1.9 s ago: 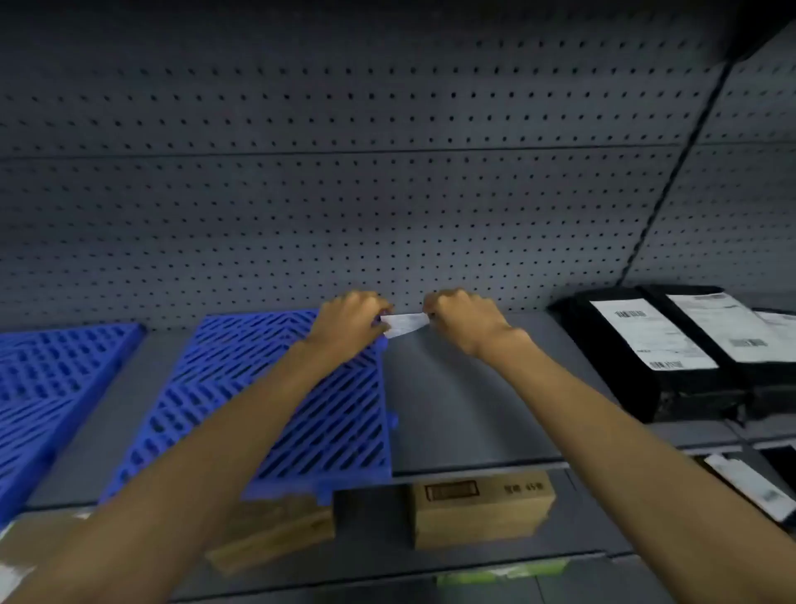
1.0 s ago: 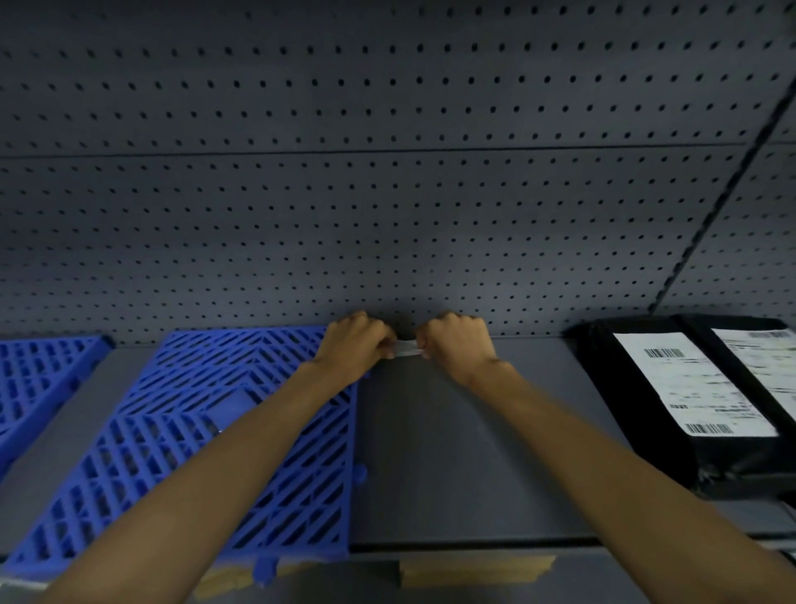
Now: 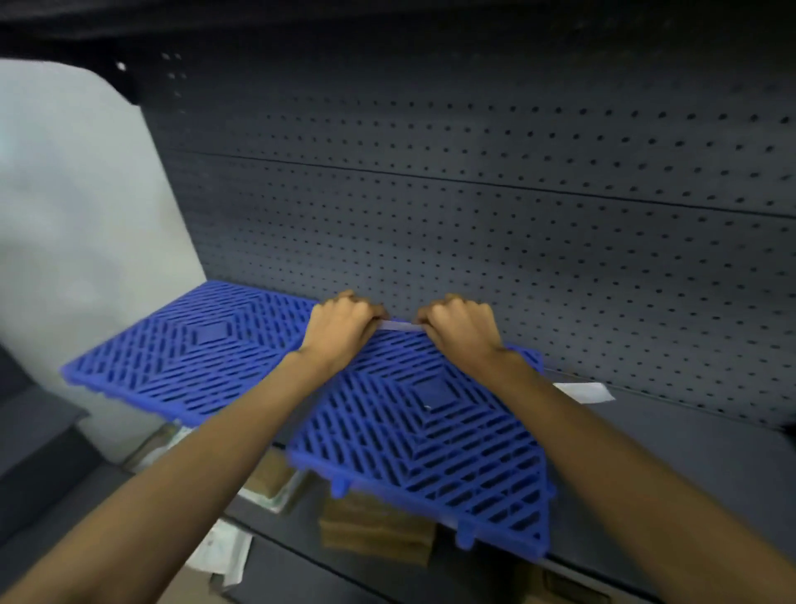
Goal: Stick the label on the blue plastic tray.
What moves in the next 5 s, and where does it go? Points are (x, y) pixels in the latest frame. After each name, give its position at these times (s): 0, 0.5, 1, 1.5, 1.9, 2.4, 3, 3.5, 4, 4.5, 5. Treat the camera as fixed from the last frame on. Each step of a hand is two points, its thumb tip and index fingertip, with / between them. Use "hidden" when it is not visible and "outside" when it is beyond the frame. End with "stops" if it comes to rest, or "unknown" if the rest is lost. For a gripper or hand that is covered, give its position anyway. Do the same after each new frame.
white paper label: (398, 325) (190, 331) (138, 378) (125, 384) (138, 391) stops
white paper label: (585, 392) (585, 392) (585, 392) (585, 392) (585, 392) (585, 392) (585, 392) (582, 386) (540, 392) (411, 468) (400, 469)
left hand: (376, 316)/(384, 312) (161, 323)/(167, 325) (110, 378)/(118, 377) (107, 398)/(111, 385) (173, 355)/(189, 347) (415, 378)/(423, 369) (568, 400)/(573, 377) (572, 376)/(575, 373) (527, 380)/(535, 373) (381, 474)/(400, 455) (367, 495)/(384, 458)
right hand: (430, 318)/(423, 324) (221, 320)/(216, 325) (167, 376)/(163, 376) (141, 395)/(144, 387) (236, 374)/(233, 370) (503, 417)/(484, 392) (644, 427)/(628, 405) (623, 386)/(607, 379) (585, 399)/(562, 386) (452, 489)/(436, 473) (430, 508)/(421, 488)

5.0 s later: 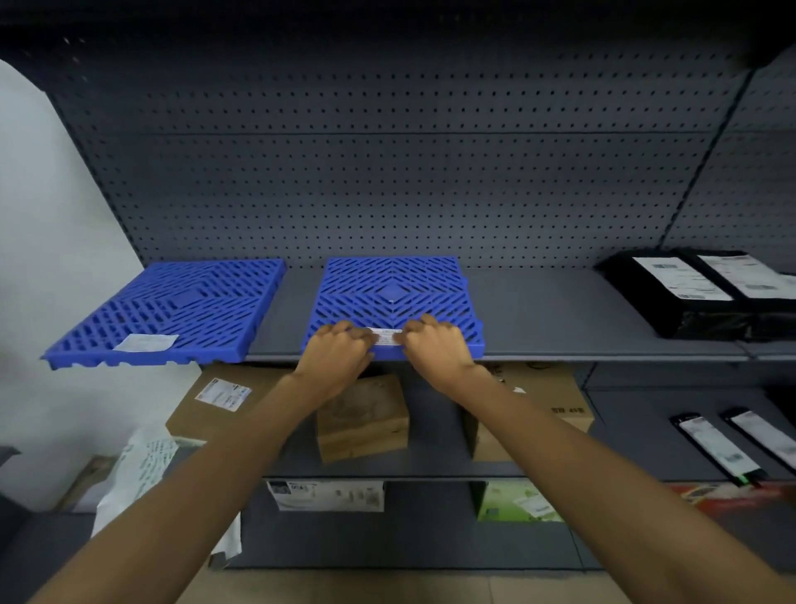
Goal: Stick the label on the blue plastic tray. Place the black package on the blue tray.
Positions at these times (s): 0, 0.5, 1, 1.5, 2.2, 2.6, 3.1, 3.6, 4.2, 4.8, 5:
black package with white shipping label: (674, 290) (674, 290) (674, 290) (674, 290) (674, 286) (683, 288) (666, 267) (398, 314) (116, 285) (100, 273) (96, 278)
black package with white shipping label: (750, 286) (750, 286) (750, 286) (750, 286) (746, 284) (755, 285) (701, 250) (478, 257) (251, 250) (205, 265) (199, 267)
left hand: (373, 349)/(376, 328) (456, 334)/(454, 324) (717, 351)/(689, 337) (780, 325)/(735, 293) (733, 314)/(676, 278) (717, 310)/(666, 279) (703, 300)/(639, 275) (448, 352)/(364, 330) (158, 317)/(84, 294) (131, 295)/(90, 274) (139, 301)/(101, 280)
right hand: (415, 344)/(405, 338) (543, 356)/(535, 347) outside outside (743, 314)/(759, 269) (763, 316)/(758, 270) (702, 290)/(689, 238) (479, 304)/(467, 237) (250, 286)/(264, 237) (202, 294)/(227, 256) (202, 298)/(228, 260)

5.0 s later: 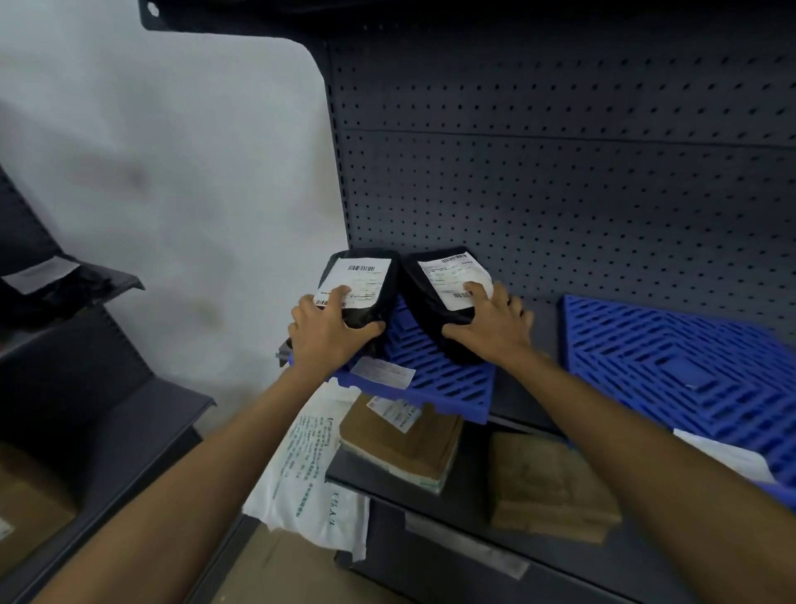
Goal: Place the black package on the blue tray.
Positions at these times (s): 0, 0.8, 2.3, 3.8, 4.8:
black package with white shipping label: (354, 294) (356, 316) stops
left hand: (382, 323)/(344, 289) (647, 364)/(667, 334) unknown
right hand: (440, 329)/(468, 285) outside unknown

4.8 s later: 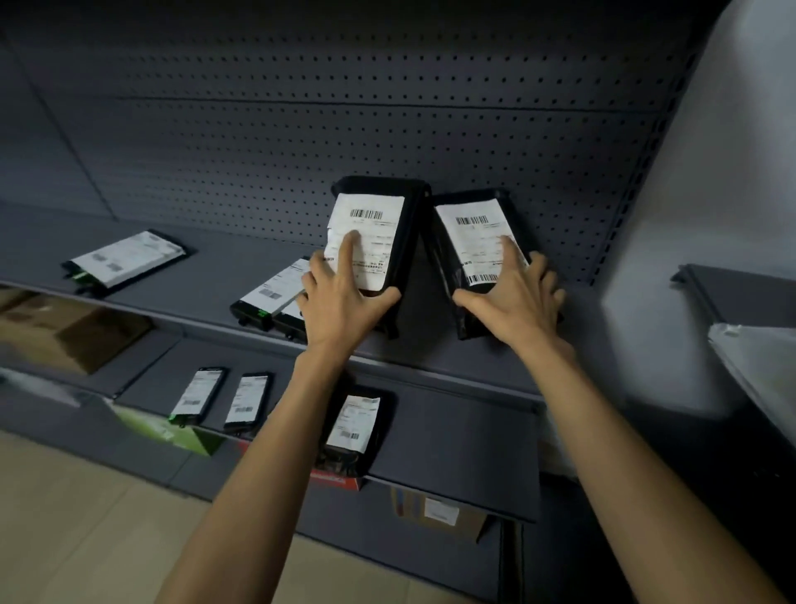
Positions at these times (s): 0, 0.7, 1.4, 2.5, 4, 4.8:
black package with white shipping label: (371, 249) outside outside outside outside hidden
black package with white shipping label: (479, 253) (6, 215) outside outside outside hidden
left hand: (394, 288)/(350, 232) outside outside outside outside outside
right hand: (451, 294)/(507, 236) (1, 270)/(41, 188) outside outside outside outside

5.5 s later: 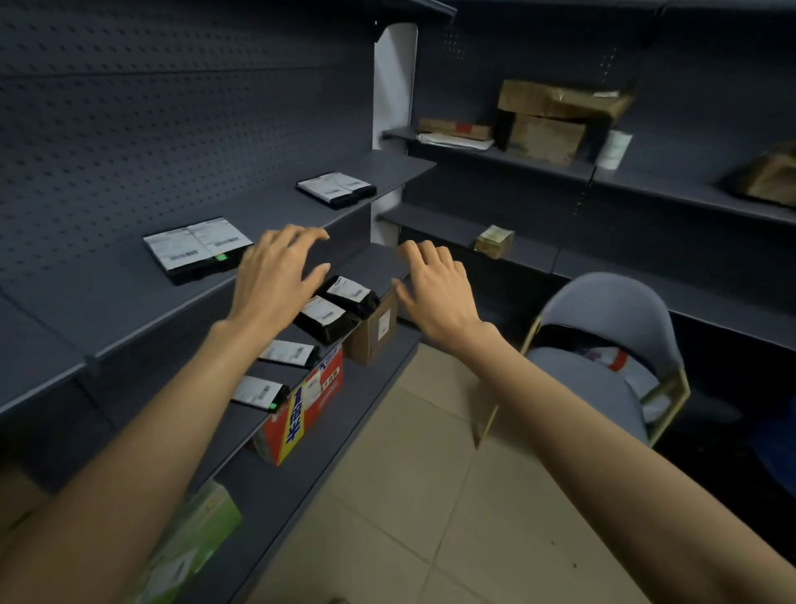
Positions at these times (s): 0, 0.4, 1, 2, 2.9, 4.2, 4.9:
black package with white shipping label: (323, 316) (323, 316) (323, 316) (319, 309) (353, 303) hidden hidden
black package with white shipping label: (351, 295) (351, 295) (351, 295) (346, 295) (371, 290) outside outside
left hand: (324, 265)/(321, 235) (384, 219)/(381, 202) (379, 261)/(368, 254) (346, 316)/(310, 313) (381, 306)/(344, 306) unknown
right hand: (395, 279)/(404, 255) (421, 228)/(428, 214) (406, 250)/(405, 244) (348, 311)/(355, 285) (388, 296)/(382, 271) outside unknown

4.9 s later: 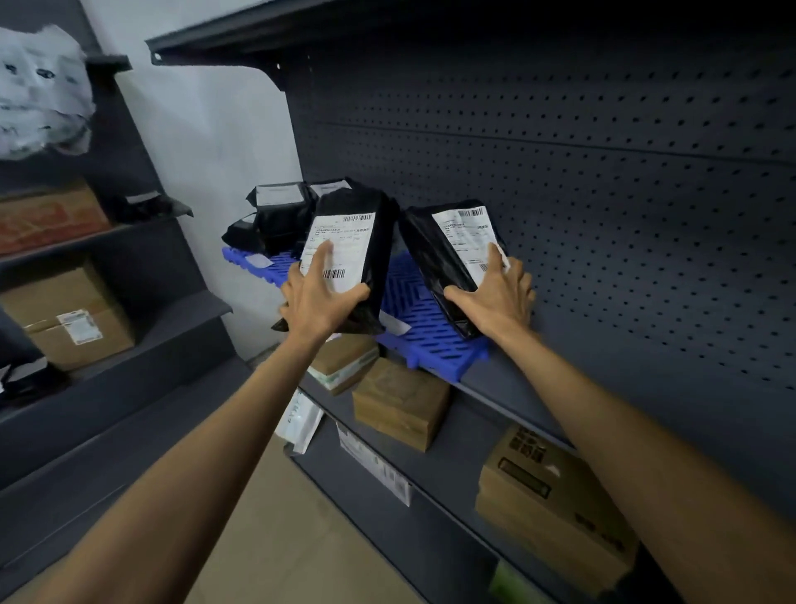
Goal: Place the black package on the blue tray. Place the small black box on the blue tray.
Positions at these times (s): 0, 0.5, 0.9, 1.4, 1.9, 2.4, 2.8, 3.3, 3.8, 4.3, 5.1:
black package with white shipping label: (345, 258) (376, 257) (373, 255) (369, 258) (369, 258) (369, 258) (374, 252) (290, 153) (248, 163) (225, 162) (283, 183)
black package with white shipping label: (460, 259) (474, 289) (473, 288) (468, 288) (468, 288) (468, 288) (465, 283) (391, 172) (319, 178) (281, 179) (293, 209)
left hand: (367, 286)/(327, 242) (383, 271)/(369, 238) (389, 271)/(392, 252) (536, 337)/(554, 314) outside (400, 286)/(385, 251) (387, 277)/(377, 245) (298, 177)/(290, 155) (263, 179)/(263, 164) (265, 168)/(274, 155) (466, 283)/(486, 264)
right hand: (444, 288)/(494, 246) (432, 299)/(478, 273) (432, 301)/(458, 283) (652, 444)/(682, 431) unknown

